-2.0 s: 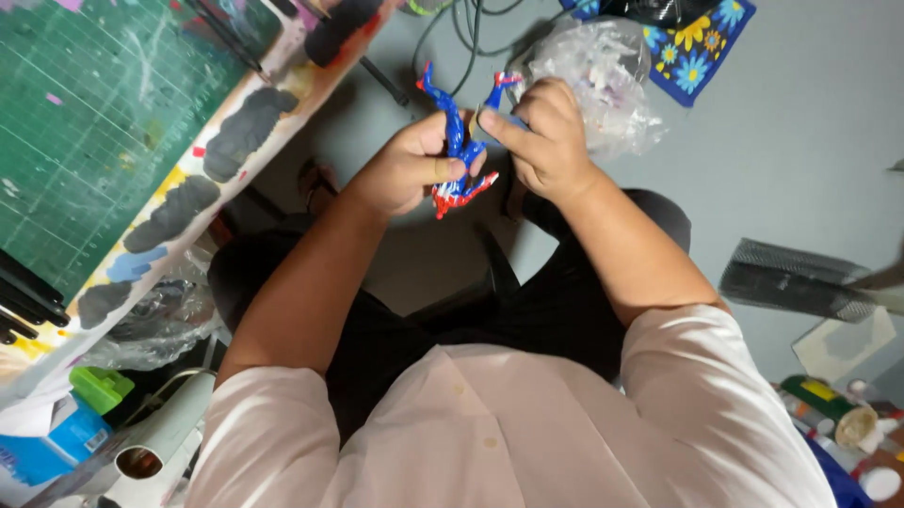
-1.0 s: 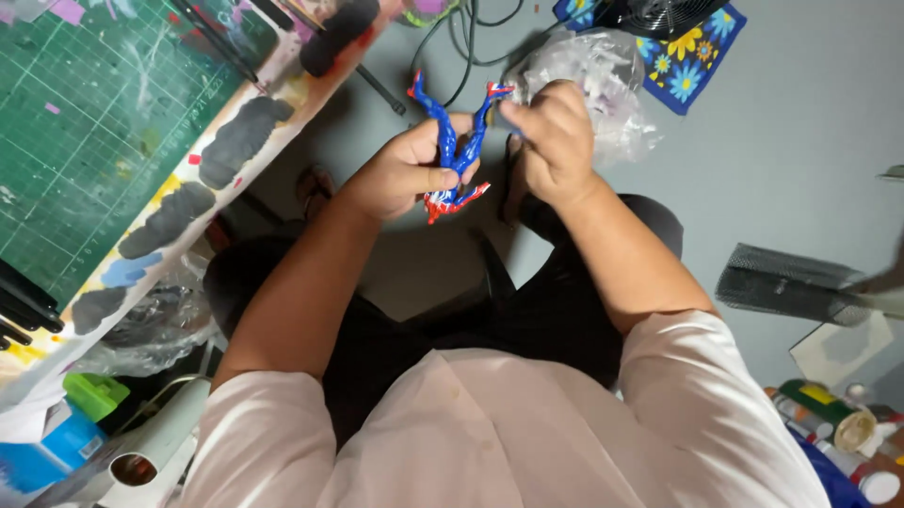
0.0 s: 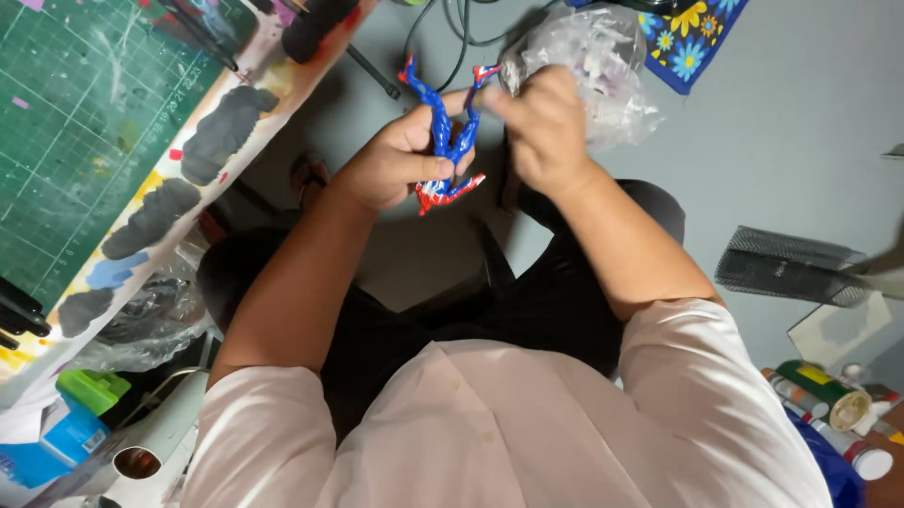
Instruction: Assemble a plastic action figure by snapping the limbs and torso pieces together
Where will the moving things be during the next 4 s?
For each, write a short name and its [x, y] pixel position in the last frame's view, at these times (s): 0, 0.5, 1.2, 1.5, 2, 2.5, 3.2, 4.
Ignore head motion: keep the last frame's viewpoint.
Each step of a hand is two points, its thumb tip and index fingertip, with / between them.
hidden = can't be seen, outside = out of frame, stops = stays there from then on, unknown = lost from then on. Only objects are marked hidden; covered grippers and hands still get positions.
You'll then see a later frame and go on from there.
blue and red action figure: [446, 151] [450, 137] [445, 124] [449, 127] [447, 122] [459, 142] [444, 120] [444, 135]
small gray-blue sanding pad: [489, 99] [472, 92] [501, 75] [528, 38] [502, 64] [448, 137] [453, 96] [451, 121]
left hand: [451, 163]/[482, 88] [462, 157]/[475, 106] [453, 141]/[445, 137] [458, 144]/[475, 108] [458, 133]/[451, 125] [459, 155]/[455, 130] [453, 153]/[454, 131] [451, 153]/[447, 128]
right hand: [526, 110]/[500, 81] [507, 111]/[480, 86] [510, 83]/[495, 54] [533, 60]/[521, 25] [509, 75]/[493, 44] [474, 128]/[446, 114] [484, 123]/[455, 103] [482, 131]/[458, 106]

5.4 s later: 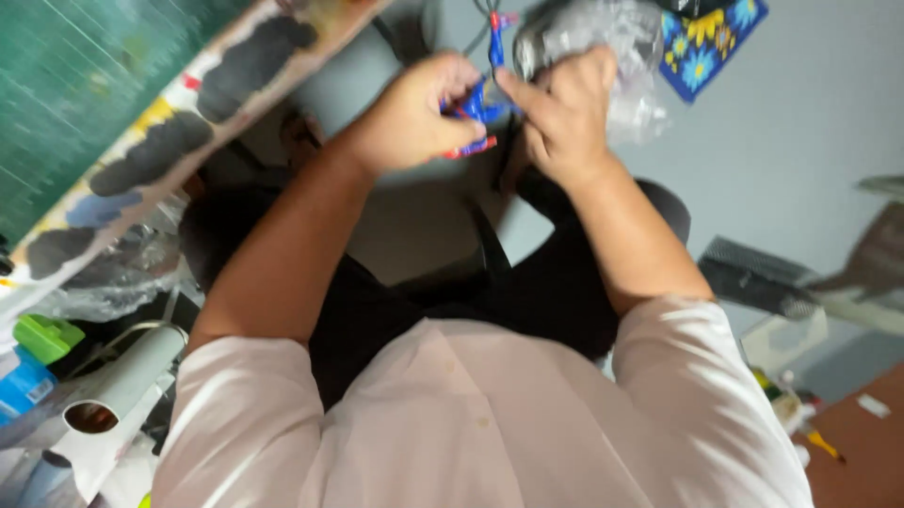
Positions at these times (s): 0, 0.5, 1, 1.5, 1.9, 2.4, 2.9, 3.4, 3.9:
blue and red action figure: [476, 107] [485, 131] [494, 133] [506, 153] [507, 145] [479, 124] [478, 126] [471, 117] [472, 112]
small gray-blue sanding pad: [497, 89] [595, 57] [562, 77] [589, 53] [578, 40] [520, 96] [518, 92] [551, 57] [542, 40]
left hand: [477, 138]/[478, 110] [486, 148]/[495, 116] [502, 110]/[488, 122] [516, 140]/[510, 133] [525, 150]/[514, 159] [499, 122]/[496, 122] [495, 126]/[488, 123] [496, 116]/[500, 117] [495, 117]/[491, 124]
right hand: [523, 123]/[489, 99] [595, 74]/[597, 34] [565, 91]/[565, 56] [588, 63]/[583, 31] [583, 53]/[571, 34] [535, 107]/[508, 89] [531, 113]/[503, 88] [563, 86]/[535, 54] [558, 70]/[534, 38]

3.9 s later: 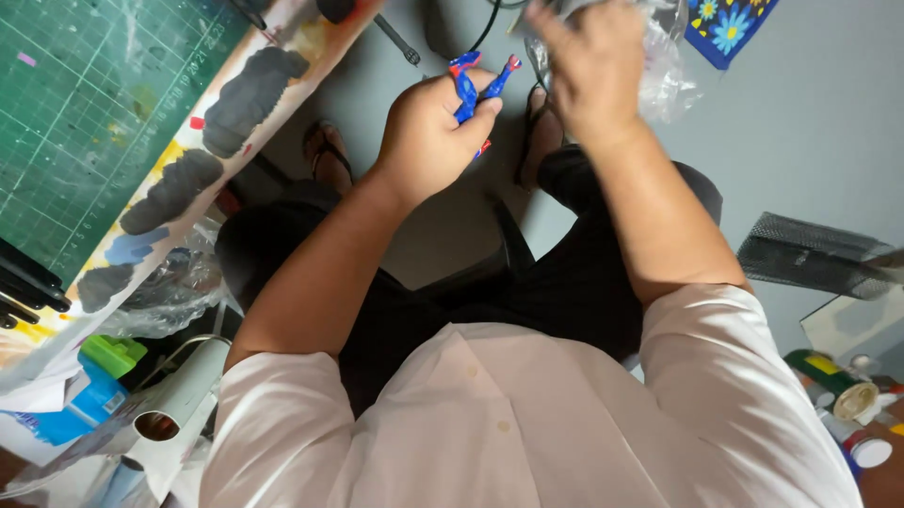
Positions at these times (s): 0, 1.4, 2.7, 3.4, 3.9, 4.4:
blue and red action figure: [472, 106] [471, 109] [499, 121] [496, 125] [503, 126] [472, 144]
small gray-blue sanding pad: [541, 23] [544, 51] [546, 70] [540, 67] [539, 51] [546, 48]
left hand: [496, 108]/[493, 116] [488, 108]/[484, 87] [495, 131]/[494, 114] [512, 130]/[506, 125] [505, 108]/[522, 94] [501, 119]/[481, 143]
right hand: [561, 52]/[531, 21] [560, 62]/[527, 38] [553, 88]/[541, 55] [542, 75]/[533, 52] [540, 63]/[532, 41] [551, 77]/[526, 52]

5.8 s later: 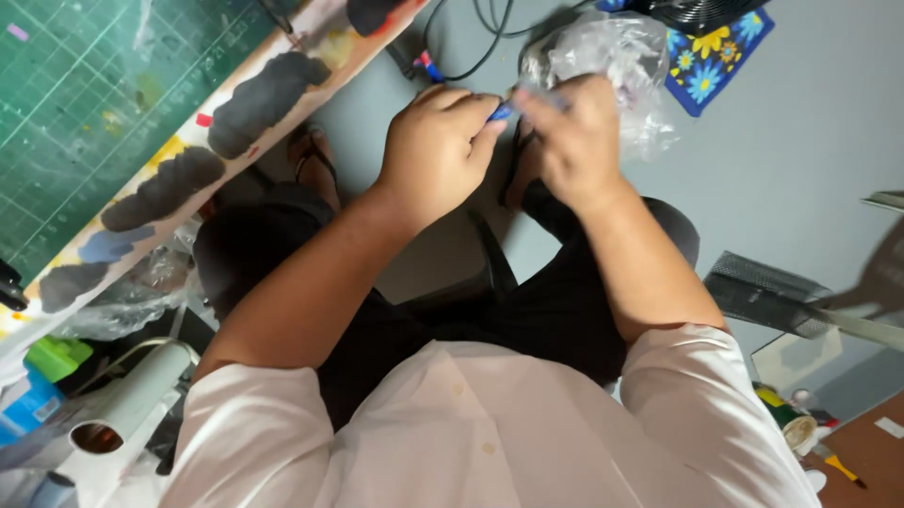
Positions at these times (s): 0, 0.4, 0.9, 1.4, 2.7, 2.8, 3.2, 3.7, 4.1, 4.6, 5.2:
blue and red action figure: [487, 113] [495, 117] [502, 118] [480, 150] [475, 131] [473, 132] [498, 158] [505, 187] [499, 149] [481, 150] [482, 142]
small gray-blue sanding pad: [534, 99] [564, 50] [567, 60] [562, 57] [548, 76] [541, 83] [548, 60] [537, 78] [594, 75] [510, 97] [516, 74]
left hand: [494, 124]/[496, 111] [494, 124]/[493, 122] [504, 122]/[491, 143] [502, 120]/[486, 148] [474, 85]/[484, 88] [472, 89]/[470, 66] [523, 158]/[518, 159] [533, 190]/[533, 186] [518, 155]/[537, 117] [512, 149]/[516, 123] [507, 136]/[508, 112]
right hand: [559, 116]/[529, 78] [564, 90]/[539, 62] [558, 95]/[544, 56] [557, 90]/[543, 53] [548, 93]/[535, 63] [547, 93]/[535, 65] [555, 73]/[546, 44] [545, 83]/[527, 63] [593, 88]/[579, 55] [525, 113]/[510, 84] [526, 112]/[516, 69]

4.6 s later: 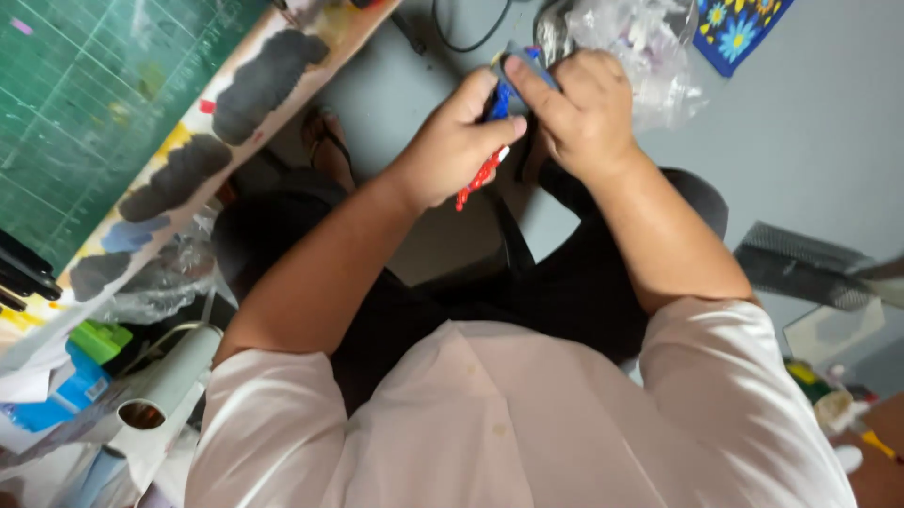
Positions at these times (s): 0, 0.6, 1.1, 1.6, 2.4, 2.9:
blue and red action figure: [493, 130] [494, 122] [492, 119] [496, 126] [496, 124] [503, 92]
small gray-blue sanding pad: [523, 73] [528, 49] [554, 32] [590, 41] [540, 38] [550, 39]
left hand: [525, 128]/[529, 100] [520, 115]/[521, 89] [517, 110]/[519, 94] [518, 92]/[507, 113] [517, 102]/[503, 118] [505, 110]/[500, 88]
right hand: [538, 90]/[523, 59] [539, 89]/[529, 43] [568, 59]/[543, 27] [603, 51]/[586, 34] [555, 62]/[546, 62] [564, 53]/[553, 70]

